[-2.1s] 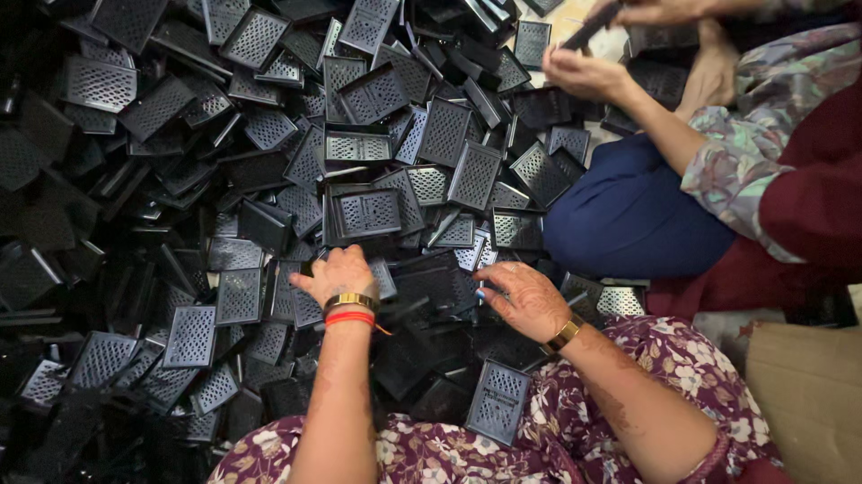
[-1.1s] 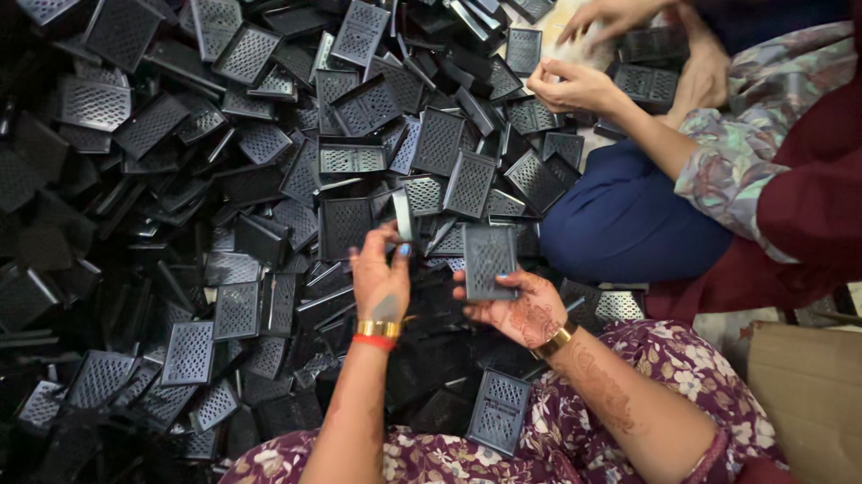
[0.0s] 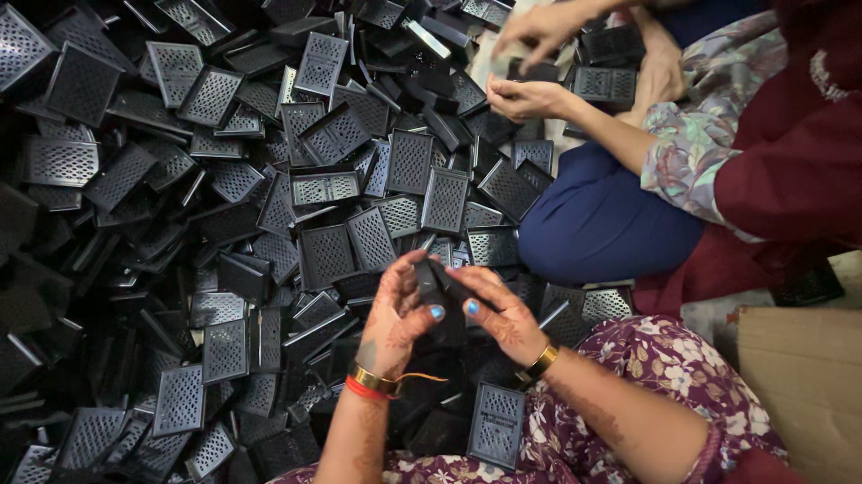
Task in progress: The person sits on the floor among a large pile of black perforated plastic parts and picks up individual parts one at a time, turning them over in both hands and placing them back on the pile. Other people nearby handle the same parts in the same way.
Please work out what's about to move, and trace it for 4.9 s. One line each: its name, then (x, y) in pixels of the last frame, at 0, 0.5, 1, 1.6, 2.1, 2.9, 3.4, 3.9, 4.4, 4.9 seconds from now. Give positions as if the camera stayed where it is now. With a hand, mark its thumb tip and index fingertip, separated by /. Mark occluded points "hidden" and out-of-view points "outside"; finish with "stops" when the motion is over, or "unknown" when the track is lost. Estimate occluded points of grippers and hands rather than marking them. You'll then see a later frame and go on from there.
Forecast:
black perforated plastic part: (447, 282) (451, 291) (446, 287) (494, 304) (522, 325) (558, 323) stops
black perforated plastic part: (427, 282) (439, 292) (443, 294) (499, 309) (531, 328) hidden hidden hidden hidden hidden
black perforated plastic part: hidden hidden hidden hidden (490, 301) (499, 303) (466, 312) (470, 304) (460, 319) (470, 283)
black perforated plastic part: hidden hidden hidden hidden hidden hidden (416, 321) (437, 308) (443, 326) (433, 306)
left hand: (438, 314)/(419, 255) (451, 323)/(435, 262) (422, 294)/(411, 267) (503, 328)/(478, 298) (518, 353)/(504, 306) (449, 313)/(442, 290) (399, 304)/(389, 276) (449, 342)/(429, 279) (472, 355)/(449, 288) (432, 329)/(414, 265)
right hand: (467, 309)/(452, 274) (473, 324)/(449, 280) (468, 310)/(468, 273) (546, 260)/(512, 269) (540, 255)/(530, 270) (491, 299)/(468, 267) (469, 341)/(459, 285) (479, 327)/(471, 281) (475, 356)/(448, 302) (505, 279)/(476, 264)

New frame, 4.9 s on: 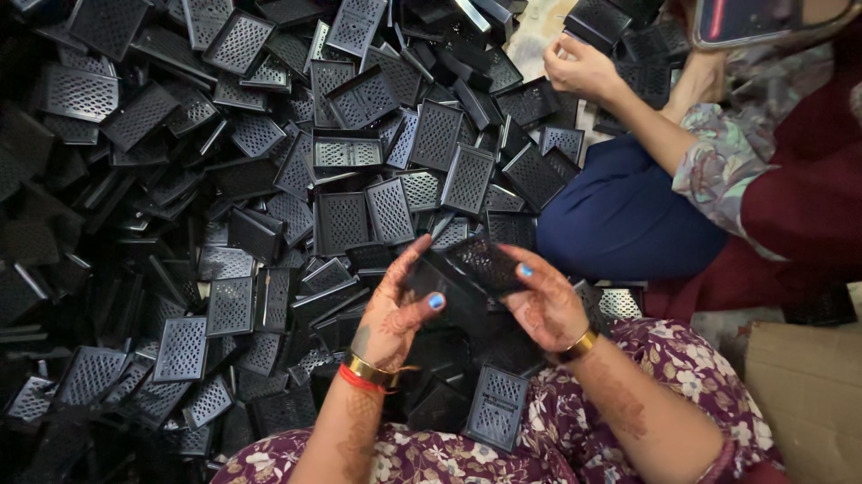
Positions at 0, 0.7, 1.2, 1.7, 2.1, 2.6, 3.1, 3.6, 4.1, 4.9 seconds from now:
black perforated plastic part: (485, 266) (459, 285) (466, 291) (612, 338) (615, 321) stops
black perforated plastic part: (444, 285) (449, 292) (462, 298) (612, 340) hidden hidden hidden hidden hidden hidden
black perforated plastic part: hidden hidden hidden hidden (475, 298) (513, 274) (498, 267) (499, 273) (493, 273) (467, 280)
black perforated plastic part: hidden hidden hidden hidden hidden hidden hidden (447, 304) (446, 286) (463, 288)
black perforated plastic part: (389, 212) (389, 212) (389, 212) (389, 212) (389, 212) (389, 212) (389, 212) (387, 212) (372, 221) (372, 221)
left hand: (442, 308)/(428, 242) (460, 322)/(444, 253) (451, 294)/(436, 261) (425, 313)/(428, 315) (470, 304)/(464, 286) (420, 288)/(417, 282) (406, 272)/(400, 237) (413, 280)/(414, 256) (455, 288)/(437, 246) (451, 281)/(438, 253)
right hand: (520, 266)/(491, 248) (480, 325)/(466, 298) (487, 303)/(482, 277) (580, 300)/(578, 290) (478, 341)/(484, 255) (524, 265)/(511, 236) (501, 281)/(507, 237) (501, 281)/(503, 240) (515, 272)/(504, 243) (482, 316)/(486, 271)

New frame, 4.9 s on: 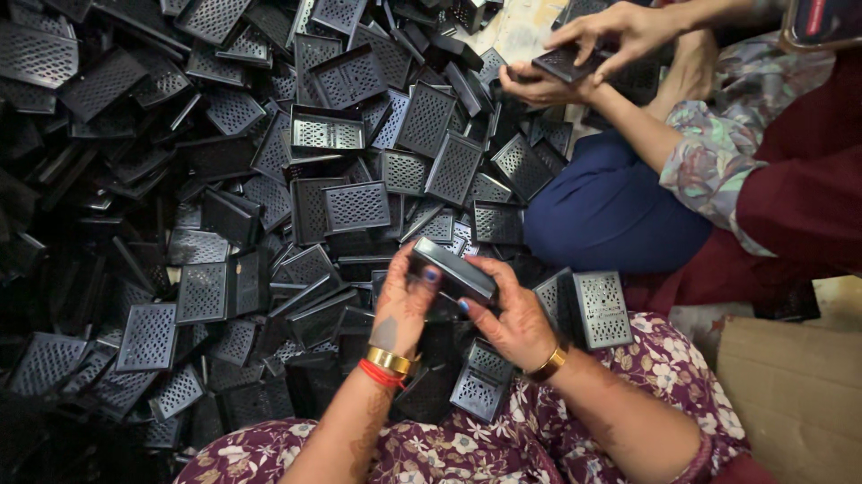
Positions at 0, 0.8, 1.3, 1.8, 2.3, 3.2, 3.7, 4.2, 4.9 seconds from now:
black perforated plastic part: (454, 269) (609, 326) (563, 319) (563, 319) (563, 319) (563, 319) hidden hidden hidden
black perforated plastic part: (447, 278) (605, 327) hidden hidden hidden hidden hidden hidden hidden
black perforated plastic part: hidden (423, 292) (419, 236) (343, 256) (435, 289) (456, 281) (487, 246) (493, 339) hidden
black perforated plastic part: hidden (483, 280) (483, 280) (481, 266) (445, 291) (462, 275) (488, 239) (497, 337) hidden
left hand: (436, 271)/(423, 243) (408, 294)/(403, 287) (401, 240)/(396, 227) (298, 250)/(325, 192) (420, 265)/(414, 228) (442, 271)/(426, 246) (449, 266)/(436, 242) (458, 318)/(461, 292) (453, 332)/(452, 310)
right hand: (467, 307)/(471, 262) (601, 272)/(589, 260) (463, 330)/(458, 303) (500, 261)/(504, 235) (459, 321)/(462, 269) (463, 312)/(471, 264) (508, 268)/(520, 221) (504, 318)/(478, 294) (503, 348)/(493, 302)

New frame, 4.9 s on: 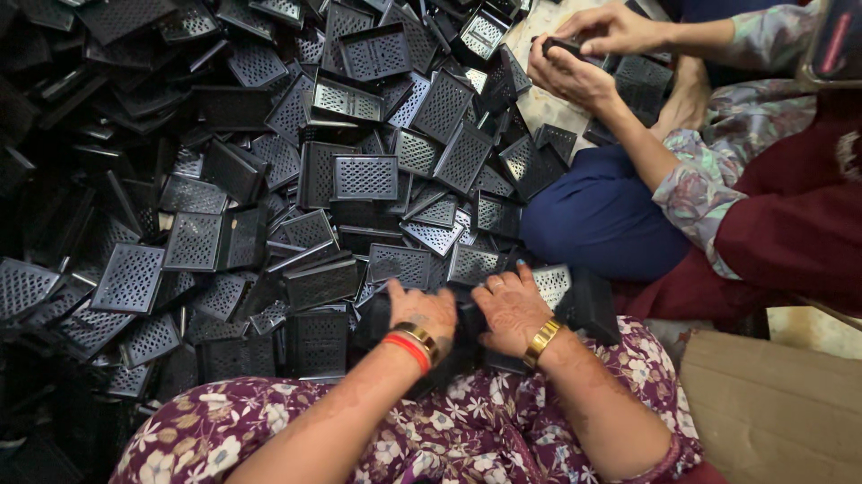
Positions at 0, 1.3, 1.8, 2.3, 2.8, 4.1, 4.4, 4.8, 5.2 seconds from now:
black perforated plastic part with lettering: hidden (501, 278) (497, 275) (486, 270) (483, 251) (495, 260) (527, 318) (495, 340) (490, 342)
black perforated plastic part: hidden hidden (425, 276) (446, 234) (468, 254) (491, 268) (522, 323) (492, 345) (486, 347)
left hand: (437, 319)/(437, 299) (355, 238)/(353, 238) (411, 260)/(411, 256) (439, 255)/(427, 219) (473, 284)/(450, 251) (467, 278)/(449, 253) (462, 328)/(450, 298) (455, 282)/(462, 259) (452, 287)/(448, 247)
right hand: (483, 340)/(479, 296) (528, 225)/(489, 229) (525, 229)/(479, 233) (508, 250)/(490, 229) (493, 277)/(496, 227) (527, 240)/(519, 219) (514, 286)/(498, 272) (492, 327)/(481, 300) (480, 332)/(471, 303)

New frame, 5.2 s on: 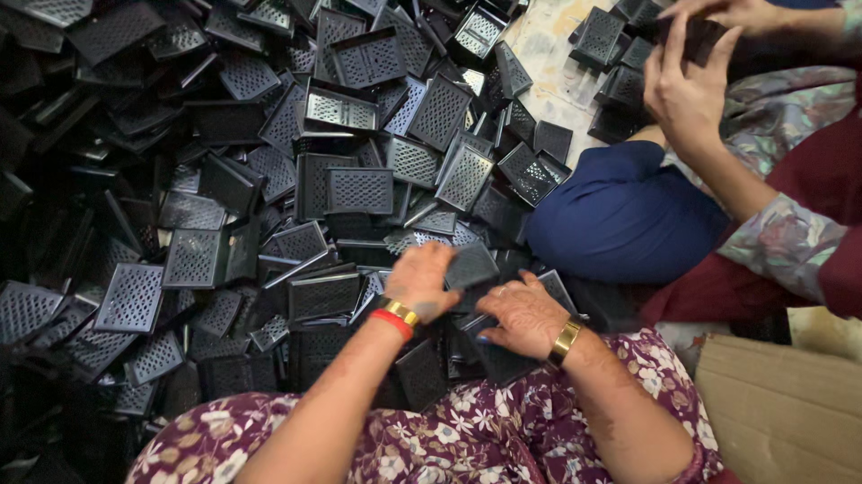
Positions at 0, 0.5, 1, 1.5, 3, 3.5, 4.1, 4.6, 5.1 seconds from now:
black perforated plastic part: (469, 266) (400, 211) (432, 268) (441, 279) (438, 268) (469, 252) (498, 328) hidden hidden
black perforated plastic part: hidden (498, 221) (464, 266) (454, 276) (441, 263) (472, 244) (502, 323) hidden hidden
left hand: (457, 293)/(451, 252) (382, 265)/(385, 189) (408, 247)/(441, 241) (436, 262)/(436, 229) (427, 264)/(413, 232) (435, 248)/(430, 232) (483, 339)/(466, 295) (384, 285)/(384, 286) (390, 240)/(387, 225)
right hand: (486, 338)/(477, 309) (483, 241)/(482, 231) (495, 249)/(480, 235) (457, 290)/(465, 234) (445, 296)/(454, 254) (501, 264)/(504, 219) (507, 303)/(486, 282) (496, 322)/(488, 321) (460, 289)/(440, 270)

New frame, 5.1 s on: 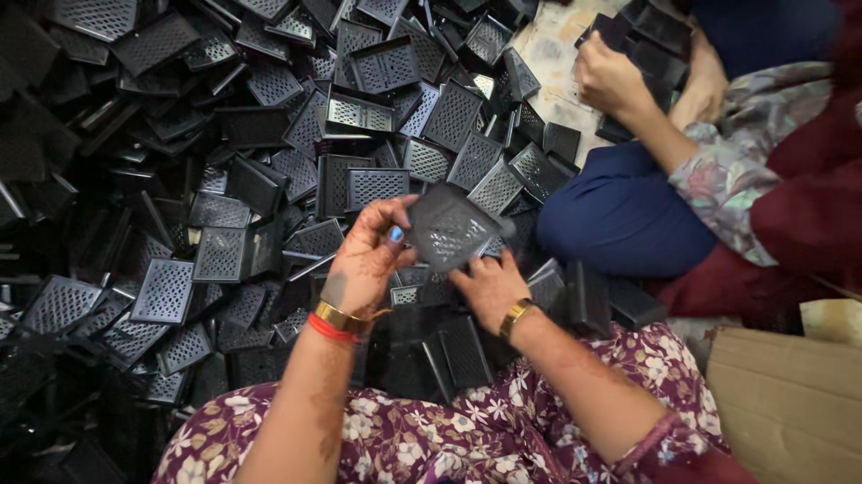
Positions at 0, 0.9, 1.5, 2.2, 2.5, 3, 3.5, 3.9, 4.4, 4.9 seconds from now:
black perforated plastic part: (451, 226) (537, 205) (478, 239) (480, 233) (448, 250) (442, 255) (462, 238) (579, 327) hidden hidden
black perforated plastic part: hidden (457, 248) (459, 251) (446, 284) (438, 266) (438, 261) (460, 246) (576, 334) hidden hidden
black perforated plastic part: hidden hidden hidden hidden hidden hidden hidden hidden (512, 317) (520, 249)
left hand: (407, 235)/(404, 220) (448, 268)/(442, 253) (463, 289)/(467, 249) (435, 264)/(428, 243) (430, 257)/(401, 224) (417, 256)/(398, 239) (419, 235)/(417, 224) (436, 333)/(434, 323) (405, 264)/(414, 253) (413, 269)/(411, 266)
right hand: (472, 287)/(452, 268) (553, 244)/(562, 220) (494, 277)/(490, 246) (512, 260)/(497, 229) (468, 282)/(462, 245) (461, 286)/(468, 252) (499, 258)/(514, 216) (587, 285)/(574, 255) (535, 281)/(513, 267) (531, 241)/(533, 214)

